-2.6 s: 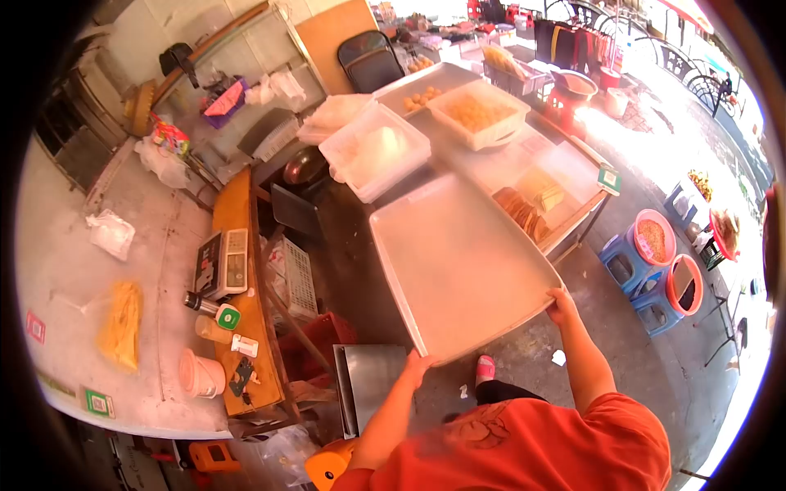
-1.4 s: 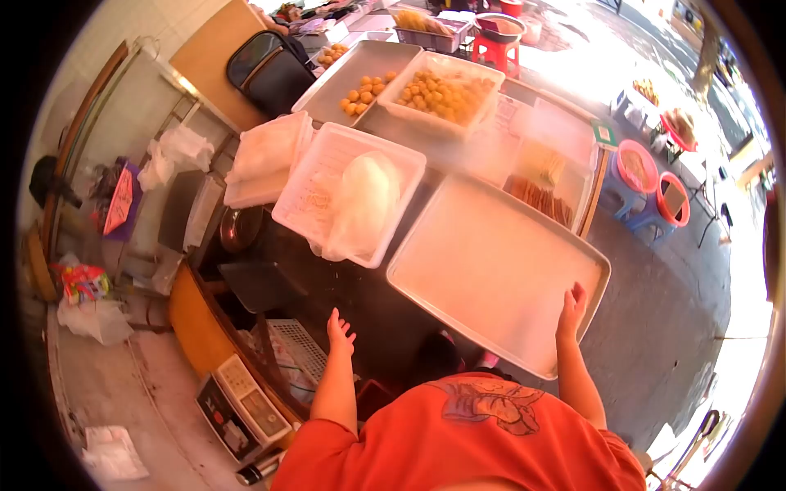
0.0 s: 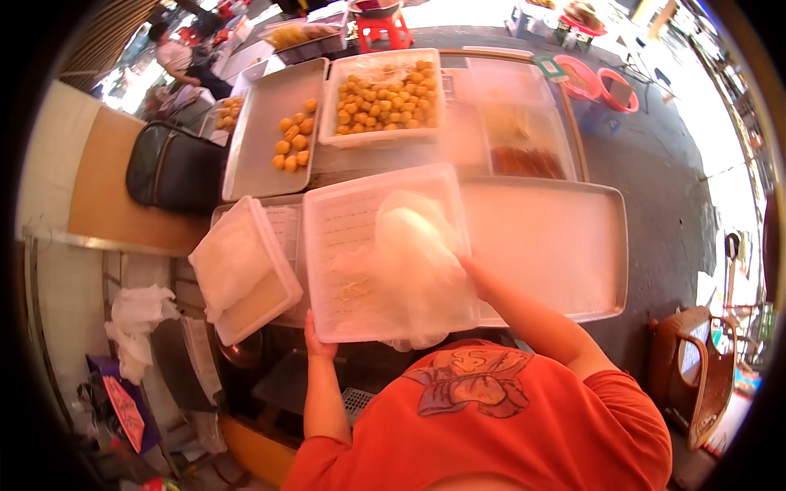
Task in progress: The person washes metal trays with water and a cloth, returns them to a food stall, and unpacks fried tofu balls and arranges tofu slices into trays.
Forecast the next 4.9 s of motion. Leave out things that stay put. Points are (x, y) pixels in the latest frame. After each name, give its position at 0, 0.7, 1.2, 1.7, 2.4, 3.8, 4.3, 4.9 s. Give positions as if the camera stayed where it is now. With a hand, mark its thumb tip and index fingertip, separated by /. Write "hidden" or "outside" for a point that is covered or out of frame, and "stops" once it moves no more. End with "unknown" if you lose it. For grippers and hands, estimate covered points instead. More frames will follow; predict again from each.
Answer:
empty metal tray: (540, 248) (540, 248) (540, 248) (540, 248) (550, 263) (573, 280) (531, 258) (533, 256)
white plastic basket with bunched cloth: (389, 254) (370, 265) stops
left hand: (308, 311)/(325, 299) (285, 318)/(303, 308) (377, 365)/(374, 369) (450, 330)/(444, 335) (463, 329)/(458, 322) (512, 323)/(501, 308) (470, 330)/(450, 326) (466, 380)/(460, 382)
right hand: (451, 262)/(450, 246) (429, 271)/(424, 266) (582, 289)/(594, 281) (607, 335)/(615, 338) (632, 307)/(630, 314) (639, 346)/(633, 350) (617, 297)/(618, 299) (641, 305)/(652, 306)

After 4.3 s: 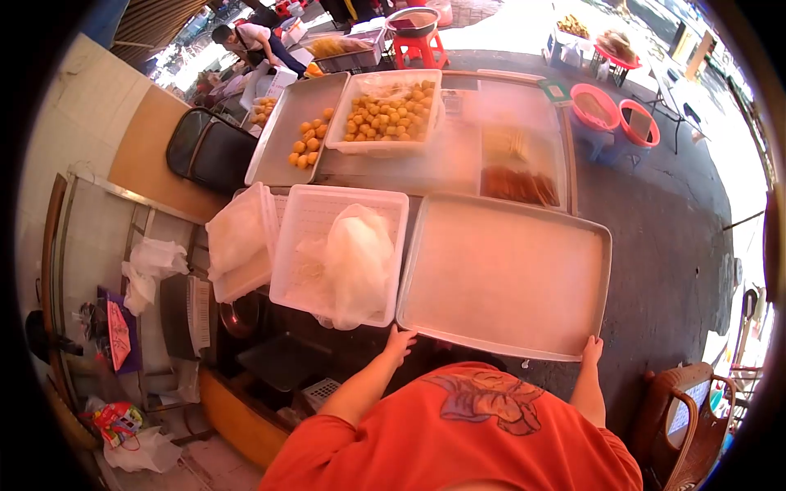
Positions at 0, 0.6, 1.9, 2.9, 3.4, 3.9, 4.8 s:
left hand: (417, 330)/(404, 324) (412, 381)/(411, 385) (344, 356)/(344, 355) (556, 328)/(545, 312) (586, 332)/(571, 306) (582, 322)/(565, 307) (613, 316)/(593, 328)
right hand: (593, 333)/(596, 336) (618, 346)/(632, 350) (574, 373)/(594, 375) (632, 403)/(633, 402) (653, 391)/(652, 388) (688, 318)/(687, 313) (668, 173)/(665, 172)

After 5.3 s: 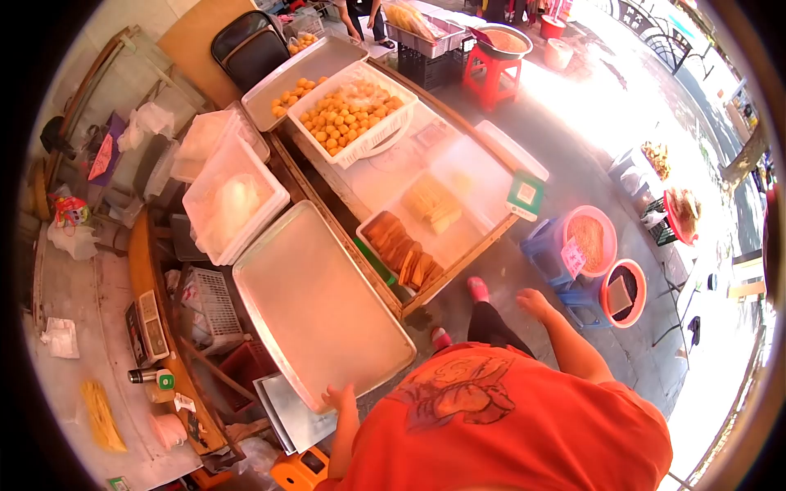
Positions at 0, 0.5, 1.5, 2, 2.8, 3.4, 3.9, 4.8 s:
left hand: (352, 385)/(330, 387) (409, 370)/(396, 375) (424, 332)/(421, 331) (522, 327)/(519, 330) (646, 344)/(638, 353) (663, 297)/(656, 303) (673, 247)/(669, 252) (604, 132)/(594, 132)
right hand: (517, 299)/(516, 295) (444, 159)/(442, 163) (590, 315)/(589, 315) (614, 385)/(612, 382) (639, 413)/(636, 412) (690, 309)/(688, 310) (690, 222)/(688, 221) (622, 140)/(623, 142)

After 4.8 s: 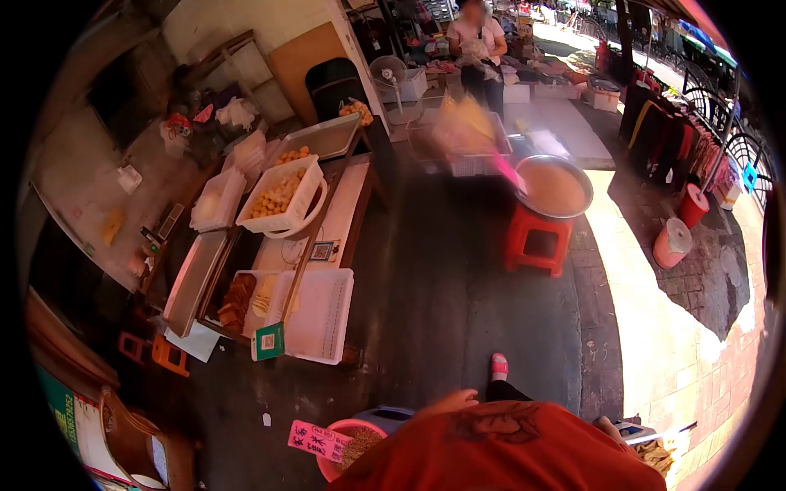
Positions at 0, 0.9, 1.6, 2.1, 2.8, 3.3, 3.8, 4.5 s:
clear plastic bag for large tofu balls: (356, 113) (356, 113) (351, 112) (354, 118) (338, 92) (332, 138) (318, 139) (303, 123)
left hand: (476, 402)/(474, 389) (348, 198)/(344, 200) (341, 158)/(338, 161) (338, 141)/(336, 145) (331, 127)/(322, 132) (325, 133)/(326, 139) (312, 128)/(319, 130) (291, 113)/(293, 114)
right hand: (586, 428)/(591, 430) (410, 180)/(409, 182) (339, 100)/(349, 92) (348, 103)/(348, 103) (332, 79)/(330, 79) (310, 108)/(307, 109) (321, 109)/(321, 116) (295, 99)/(296, 102)

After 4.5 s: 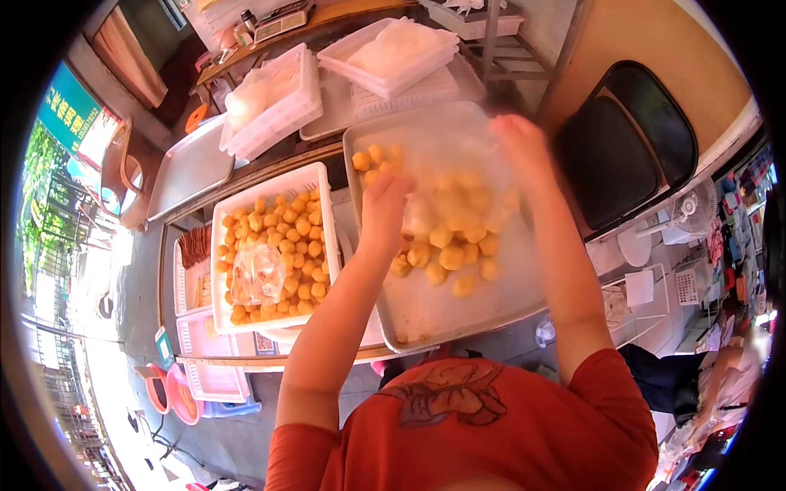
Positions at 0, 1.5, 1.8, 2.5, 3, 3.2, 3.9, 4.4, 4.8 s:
clear plastic bag for large tofu balls: (454, 184) (193, 402) (204, 394) (201, 288) (152, 344) (142, 363) (156, 348) (156, 345) (155, 364)
white basket of small tofu balls: (275, 249) (275, 249) (275, 249) (283, 258) (215, 299) (192, 320) (223, 336) (225, 336) (216, 348)
small crumpled clear plastic bag: (259, 274) (247, 277) (313, 215) (324, 250) (250, 291) (215, 309) (237, 336) (230, 347) (219, 345)
left hand: (406, 176)/(409, 182) (205, 419)/(200, 412) (209, 417)/(208, 410) (207, 312)/(215, 304) (166, 366)/(168, 357) (154, 386)/(156, 377) (167, 379)/(171, 370) (170, 377)/(169, 365) (176, 394)/(178, 388)
right hand: (500, 123)/(493, 131) (255, 286)/(252, 276) (313, 229)/(322, 221) (333, 258)/(341, 247) (255, 295)/(259, 278) (223, 313)/(225, 298) (245, 345)/(263, 335) (234, 358)/(258, 345) (229, 350)/(245, 337)

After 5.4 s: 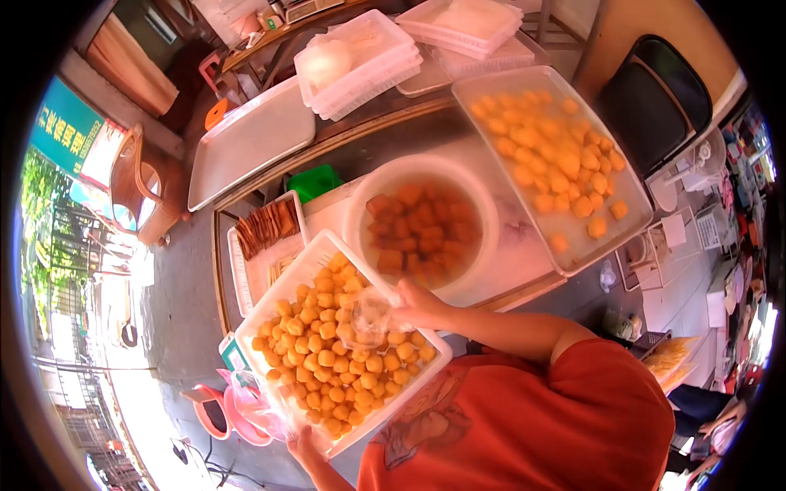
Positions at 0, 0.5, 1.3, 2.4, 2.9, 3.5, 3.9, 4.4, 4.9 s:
clear plastic bag for large tofu balls: (258, 405) (257, 410) (268, 411) (268, 412) (266, 406) (336, 342) (391, 249) (407, 231) (423, 221)
white basket of small tofu balls: (341, 344) (328, 346) (328, 349) (326, 347) (333, 339) (420, 280) (490, 227) (493, 208) (498, 201)
round white basin of brown tofu: (420, 227) (418, 227) (411, 222) (373, 217) (383, 204) stops
metal tray with tofu balls: (553, 166) (553, 166) (553, 166) (553, 166) (557, 167) (570, 171) (570, 172) (575, 170) (580, 169)
left hand: (307, 429)/(296, 419) (312, 431)/(296, 422) (312, 430)/(299, 428) (309, 424)/(299, 418) (320, 416)/(309, 406) (364, 371)/(355, 355) (417, 298)/(412, 278) (438, 275)/(434, 262) (454, 261)/(447, 247)
right hand: (392, 315)/(399, 296) (484, 218)/(494, 208) (471, 225)/(474, 219) (432, 212)/(442, 202) (610, 248)/(613, 249) (640, 239)/(640, 247) (641, 239)/(638, 245) stops

